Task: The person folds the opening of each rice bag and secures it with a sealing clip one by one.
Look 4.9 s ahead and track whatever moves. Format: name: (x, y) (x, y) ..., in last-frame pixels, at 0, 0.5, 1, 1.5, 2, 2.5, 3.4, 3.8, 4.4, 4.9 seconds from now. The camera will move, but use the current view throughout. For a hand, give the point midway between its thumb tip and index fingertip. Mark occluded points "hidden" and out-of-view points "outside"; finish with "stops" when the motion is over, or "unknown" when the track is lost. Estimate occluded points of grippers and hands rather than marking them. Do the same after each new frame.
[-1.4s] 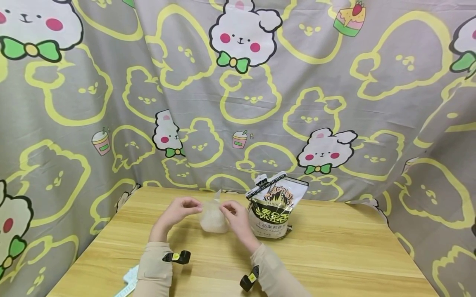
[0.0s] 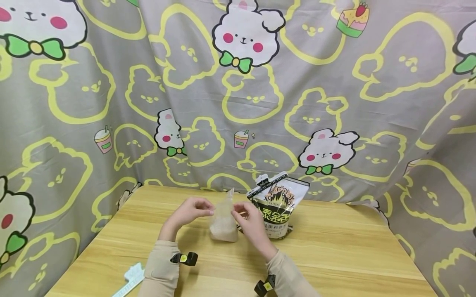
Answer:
right hand: (232, 211) (234, 202) (228, 197) (228, 199) (229, 200) (231, 201) (233, 205) stops

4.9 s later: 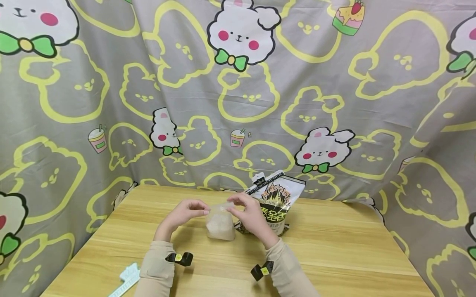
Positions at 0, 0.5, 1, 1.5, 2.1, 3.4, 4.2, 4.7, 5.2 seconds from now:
left hand: (208, 213) (209, 212) (216, 204) (226, 204) (227, 205) (216, 208) (210, 211) (219, 208) (226, 206)

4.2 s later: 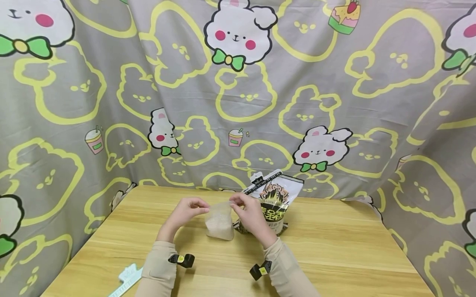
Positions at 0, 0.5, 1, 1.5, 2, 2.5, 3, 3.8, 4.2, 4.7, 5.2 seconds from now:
left hand: (209, 211) (217, 208) (224, 206) (224, 207) (221, 207) (213, 209) (208, 210) (204, 209) (202, 204) (196, 201) (185, 209)

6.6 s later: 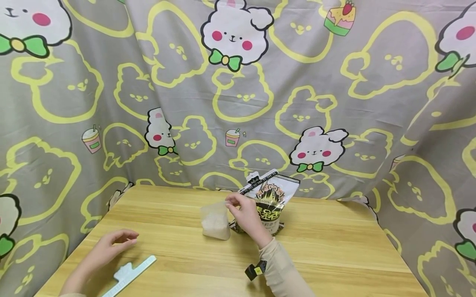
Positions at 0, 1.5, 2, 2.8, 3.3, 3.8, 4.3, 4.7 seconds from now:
light blue sealing clip: (129, 277) (122, 278) (124, 272) (129, 268) (135, 255) (145, 240) (156, 231) (161, 223)
left hand: (135, 239) (124, 270) (125, 263) (131, 253) (139, 242) (148, 228) (156, 219) (162, 215)

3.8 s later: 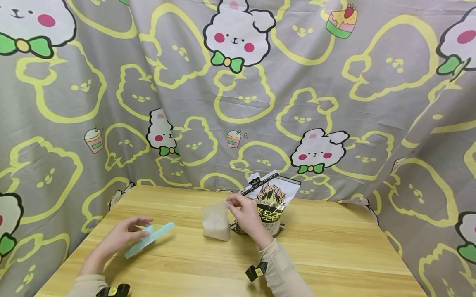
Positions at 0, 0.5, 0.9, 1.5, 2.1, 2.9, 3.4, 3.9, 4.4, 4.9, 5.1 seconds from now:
light blue sealing clip: (150, 238) (159, 229) (166, 222) (172, 216) (180, 210) (187, 210) (189, 211) (189, 212) (189, 214) stops
left hand: (149, 228) (157, 219) (163, 215) (169, 210) (177, 205) (182, 209) (183, 210) (183, 210) (182, 212) stops

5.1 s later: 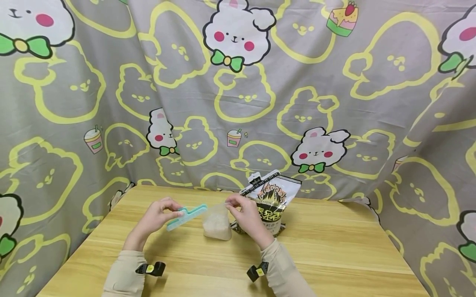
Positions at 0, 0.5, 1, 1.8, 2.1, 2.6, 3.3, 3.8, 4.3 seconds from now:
light blue sealing clip: (187, 216) (188, 215) (191, 216) (196, 215) (198, 215) (200, 214) (203, 213) stops
left hand: (182, 214) (184, 213) (188, 215) (193, 214) (194, 214) (195, 213) stops

